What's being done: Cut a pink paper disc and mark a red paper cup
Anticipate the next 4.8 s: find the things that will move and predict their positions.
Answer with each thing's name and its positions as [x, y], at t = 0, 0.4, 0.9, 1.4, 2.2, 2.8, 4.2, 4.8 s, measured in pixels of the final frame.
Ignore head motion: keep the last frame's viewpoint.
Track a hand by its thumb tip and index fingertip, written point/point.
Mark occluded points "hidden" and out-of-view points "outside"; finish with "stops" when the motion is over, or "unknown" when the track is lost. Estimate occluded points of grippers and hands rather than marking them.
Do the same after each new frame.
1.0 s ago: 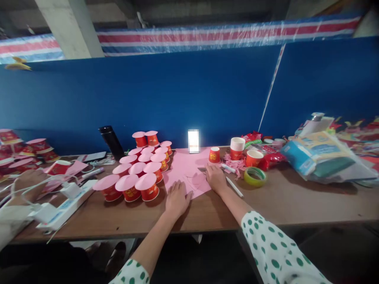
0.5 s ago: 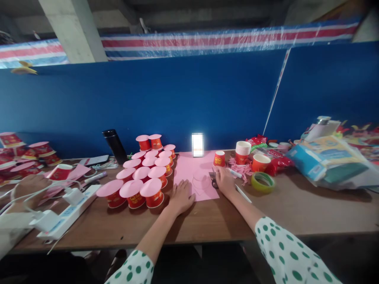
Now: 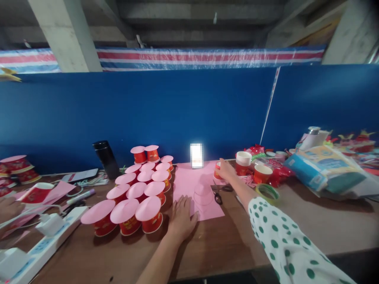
red paper cup with gold print: [219, 170] [210, 182] [197, 202] [195, 203] [190, 201] [188, 200] [199, 189] [201, 190]
white marker pen: [240, 201] [240, 201] [240, 201] [240, 201] [242, 206] [214, 187] [239, 146] [233, 151]
stack of red paper cups: [243, 163] [243, 163] [243, 163] [243, 163] [243, 163] [243, 163] [235, 151] [232, 153]
left hand: [195, 212]/[191, 198] [198, 210]/[186, 190] [198, 214]/[183, 190] [198, 212]/[190, 191] [197, 205]/[184, 192] [195, 205]/[182, 190] [204, 193]/[192, 180] [205, 195]/[196, 181]
right hand: [214, 166]/[221, 157] [213, 176]/[208, 183] [206, 191]/[199, 196] [194, 210]/[195, 189] [240, 205]/[242, 206] [215, 189]/[210, 185] [238, 150]/[238, 145] [233, 154]/[231, 148]

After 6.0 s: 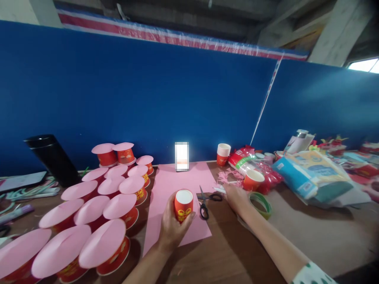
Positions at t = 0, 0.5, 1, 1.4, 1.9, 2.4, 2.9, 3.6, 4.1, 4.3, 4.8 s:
red paper cup with gold print: [184, 205] [183, 205] [177, 203] [173, 199] [172, 198] [171, 199] [176, 197] [182, 197] [181, 200] stops
white marker pen: [223, 190] [224, 194] [208, 188] [199, 195] [198, 196] [201, 205] [199, 204] [202, 205] [202, 208] stops
left hand: [190, 210]/[177, 193] [189, 211]/[176, 192] [181, 203]/[173, 192] [167, 195]/[172, 192] [162, 194]/[174, 191] [161, 193]/[177, 194] [166, 193]/[181, 192] [172, 196]/[182, 191] [173, 199]/[183, 196] [173, 198]/[187, 195] [171, 196]/[189, 196]
right hand: [224, 191]/[224, 188] [222, 194]/[224, 193] [207, 190]/[205, 193] [200, 200]/[194, 197] [200, 208]/[192, 200] [194, 213]/[193, 204] [196, 209]/[191, 201] [197, 210]/[194, 204] [197, 211]/[194, 205] stops

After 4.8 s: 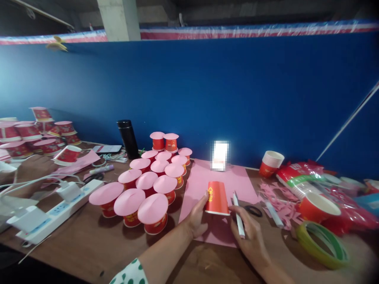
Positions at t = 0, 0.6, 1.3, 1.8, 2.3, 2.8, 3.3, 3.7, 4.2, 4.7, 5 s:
white marker pen: [238, 215] [252, 229] [248, 226] [248, 224] [248, 224] [248, 223] [247, 225] [247, 224] [247, 224] [248, 226] [249, 227]
left hand: [209, 190]/[226, 197] [208, 189]/[218, 194] [212, 192]/[219, 196] stops
right hand: [232, 217]/[229, 209] [244, 228]/[238, 218] [241, 225]/[235, 214] [241, 223]/[235, 213] [242, 223]/[235, 211] [241, 223]/[234, 212] [240, 224]/[234, 214] [240, 223]/[234, 213] [240, 222]/[234, 214] [240, 224]/[234, 215] [240, 224]/[235, 219]

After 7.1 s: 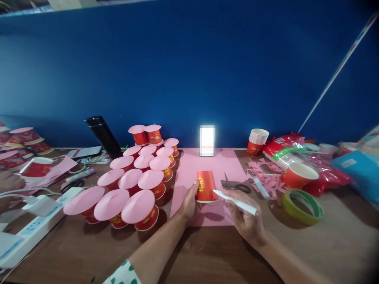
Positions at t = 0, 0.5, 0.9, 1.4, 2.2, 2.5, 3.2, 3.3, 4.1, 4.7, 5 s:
red paper cup with gold print: [206, 186] [205, 186] [205, 186] [204, 186] [203, 186] [203, 186] [199, 184] stops
white marker pen: [235, 202] [236, 200] [238, 198] [238, 198] [238, 199] [240, 191] [230, 194] [228, 195] [216, 199] stops
left hand: [200, 179]/[207, 181] [198, 179]/[208, 178] [197, 179]/[209, 179] [196, 179]/[208, 179] [195, 179]/[208, 181] [193, 178]/[207, 179] [190, 176]/[205, 178] stops
right hand: [229, 201]/[221, 195] [231, 199]/[224, 194] [232, 198]/[225, 193] [232, 198]/[225, 192] [232, 197]/[226, 198] [240, 188]/[229, 192] [225, 191]/[221, 182] [224, 192]/[219, 181] [220, 198]/[211, 184] [218, 196]/[211, 184] [218, 195]/[211, 184]

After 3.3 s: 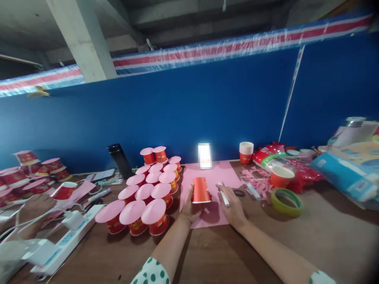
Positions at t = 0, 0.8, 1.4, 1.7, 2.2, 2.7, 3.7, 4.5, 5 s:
white marker pen: [224, 196] [216, 202] [216, 200] [216, 200] [214, 201] [216, 202] [216, 201] [226, 194] [226, 191]
right hand: [220, 194]/[216, 186] [219, 201]/[211, 190] [217, 199]/[211, 190] [217, 199]/[211, 190] [217, 200]/[209, 190] [215, 201]/[209, 190] [215, 200]/[210, 190] [222, 192]/[223, 189] [225, 189]/[221, 186]

